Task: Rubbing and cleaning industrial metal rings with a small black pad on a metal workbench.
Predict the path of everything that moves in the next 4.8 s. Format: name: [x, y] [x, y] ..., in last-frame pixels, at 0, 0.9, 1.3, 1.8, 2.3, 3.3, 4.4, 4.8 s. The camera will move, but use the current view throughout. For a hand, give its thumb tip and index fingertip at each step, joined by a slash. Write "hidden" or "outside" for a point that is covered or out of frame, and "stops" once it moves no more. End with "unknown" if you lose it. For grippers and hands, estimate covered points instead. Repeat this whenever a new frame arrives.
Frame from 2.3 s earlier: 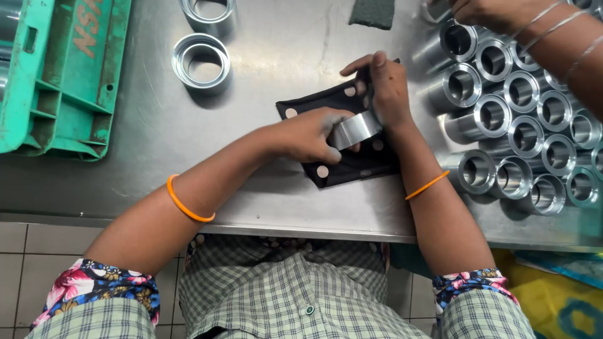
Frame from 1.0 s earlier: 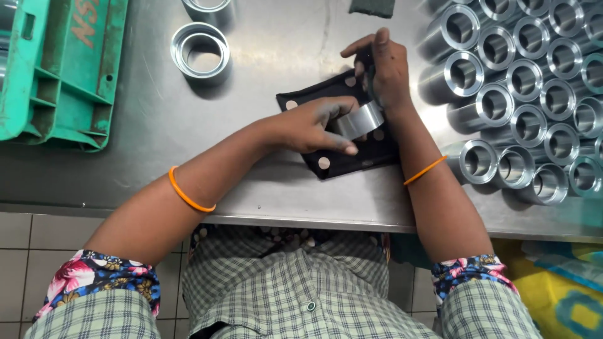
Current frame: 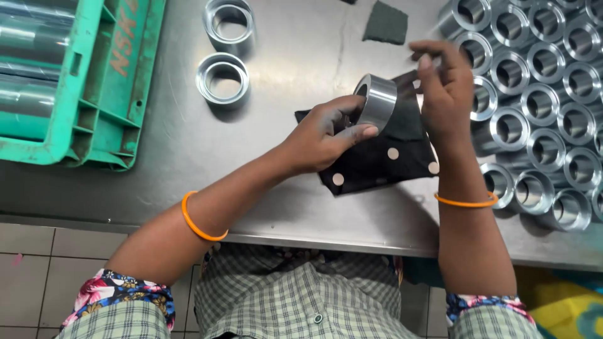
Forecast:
shiny steel ring: [375, 104] [382, 98] [374, 98] [356, 84] [329, 92] [279, 44] stops
shiny steel ring: [481, 98] [481, 98] [481, 98] [481, 98] [481, 98] [394, 96] [381, 107] [370, 133]
small dark scouring pad: [405, 121] [405, 121] [405, 121] [405, 121] [405, 121] [405, 121] [395, 105] [392, 100]
left hand: [376, 132]/[379, 112] [378, 143]/[380, 114] [375, 133]/[377, 109] [332, 77]/[350, 90] [291, 59]/[343, 75] [361, 101]/[358, 84] [384, 146]/[383, 115] [378, 153]/[373, 140]
right hand: [422, 58]/[410, 49] [371, 103]/[363, 87] [370, 97]/[376, 65] [366, 96]/[355, 79] [364, 98]/[355, 83] [405, 107]/[397, 70] [379, 107]/[379, 71] [390, 92]/[378, 80]

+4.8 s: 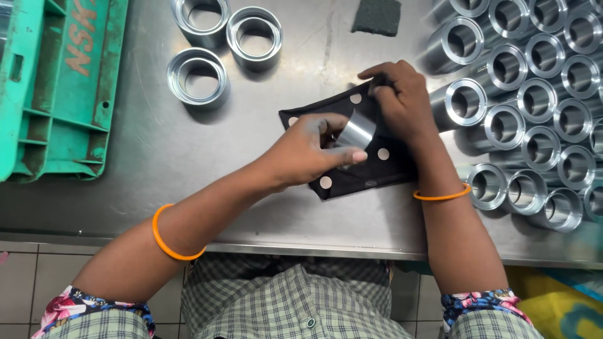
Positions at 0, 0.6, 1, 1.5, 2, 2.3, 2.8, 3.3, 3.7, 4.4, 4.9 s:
shiny steel ring: [356, 135] [362, 144] [350, 159] [361, 143] [364, 144] [358, 157] [359, 148] stops
small dark scouring pad: [379, 99] [384, 113] [378, 114] [368, 117] [373, 102] [374, 103] [375, 104] [367, 113] [367, 110] [368, 105] [362, 106]
left hand: [364, 156]/[359, 142] [358, 174]/[369, 138] [360, 170]/[371, 134] [357, 169]/[363, 133] [359, 171]/[369, 128] [360, 169]/[366, 136] [350, 178]/[366, 153] [354, 175]/[367, 142] [352, 172]/[362, 146] [354, 176]/[368, 135] [350, 177]/[368, 138]
right hand: [378, 88]/[365, 75] [396, 76]/[364, 75] [310, 114]/[300, 91] [362, 85]/[324, 79] [383, 56]/[343, 72] [307, 129]/[306, 98] [396, 53]/[354, 75] [364, 69]/[337, 77] [311, 112]/[310, 91] [384, 59]/[341, 78] [369, 67]/[330, 79]

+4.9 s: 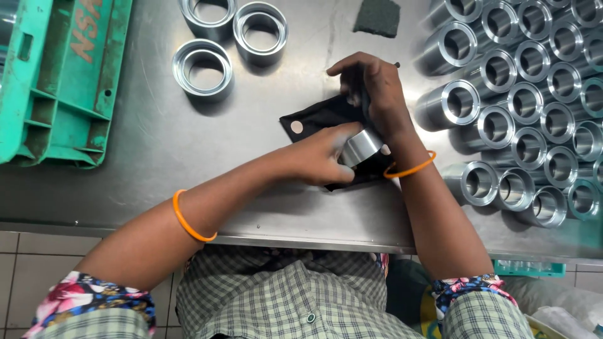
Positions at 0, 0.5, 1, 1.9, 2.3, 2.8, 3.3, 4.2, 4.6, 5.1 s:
small dark scouring pad: [366, 102] [362, 97] [356, 102] [374, 114] hidden hidden hidden hidden hidden hidden
left hand: [350, 173]/[367, 135] [352, 172]/[371, 133] [365, 174]/[370, 142] [354, 174]/[368, 138] [358, 171]/[370, 129] [367, 170]/[369, 140] [358, 174]/[366, 139] [344, 178]/[361, 145] [345, 180]/[364, 139] [360, 182]/[372, 149]
right hand: [376, 63]/[333, 75] [370, 48]/[327, 72] [358, 60]/[335, 74] [372, 64]/[363, 106] [372, 68]/[359, 102] [363, 60]/[359, 97] [367, 64]/[351, 92] [360, 65]/[347, 98] [359, 67]/[355, 96] [361, 89]/[373, 89]

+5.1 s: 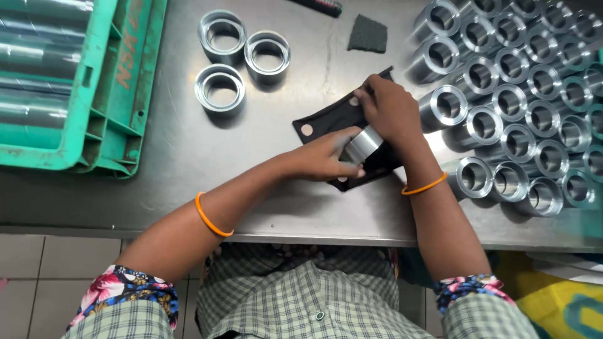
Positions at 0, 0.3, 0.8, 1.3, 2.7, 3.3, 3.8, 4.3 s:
shiny steel ring: [364, 144] [365, 112] [372, 98] [380, 96] [334, 89] [323, 106] [273, 71] [265, 80]
shiny steel ring: [445, 106] [445, 106] [445, 106] [445, 106] [445, 106] [445, 106] [428, 85] [377, 112]
left hand: [360, 175]/[370, 146] [366, 138]/[368, 130] [366, 139]/[362, 118] [373, 141]/[372, 114] [292, 65]/[331, 78] [317, 70]/[321, 55] [293, 91]/[301, 82] [372, 142]/[368, 119]
right hand: [358, 93]/[369, 93] [403, 88]/[385, 76] [370, 107]/[365, 78] [367, 113]/[359, 85] [336, 121]/[355, 75] [379, 132]/[328, 131] [412, 86]/[409, 69] [364, 112]/[356, 94]

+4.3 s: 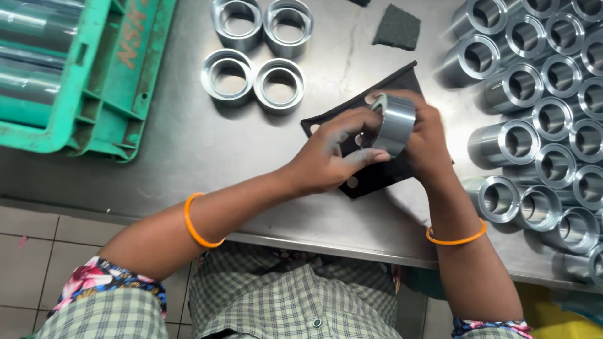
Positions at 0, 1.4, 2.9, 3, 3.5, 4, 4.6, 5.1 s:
shiny steel ring: [393, 125] [366, 153] hidden [373, 160] [378, 161] [377, 154] [377, 153] [367, 167]
small dark scouring pad: hidden hidden hidden hidden [366, 131] [382, 126] [389, 117] [387, 116]
left hand: [384, 159]/[383, 133] [375, 184]/[364, 165] [365, 181]/[382, 162] [375, 179]/[383, 151] [380, 178]/[383, 146] [376, 179]/[378, 142] [377, 185]/[371, 146] [357, 187]/[377, 157]
right hand: [380, 122]/[373, 102] [365, 93]/[368, 80] [295, 143]/[302, 114] [326, 105]/[325, 98] [368, 101]/[361, 118] [373, 80]/[356, 91] [399, 74]/[366, 82] [320, 131]/[331, 98]

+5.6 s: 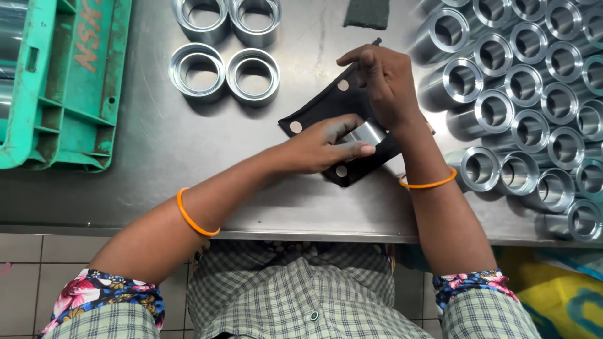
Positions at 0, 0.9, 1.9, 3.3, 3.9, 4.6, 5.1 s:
left hand: [371, 150]/[366, 144] [357, 165]/[365, 147] [357, 164]/[354, 153] [369, 159]/[369, 133] [365, 161]/[370, 138] [365, 159]/[371, 127] [364, 156]/[369, 122]
right hand: [365, 51]/[341, 65] [299, 146]/[298, 109] [329, 94]/[313, 89] [343, 63]/[325, 76] [372, 53]/[346, 69] [329, 97]/[318, 86] [343, 82]/[327, 78]

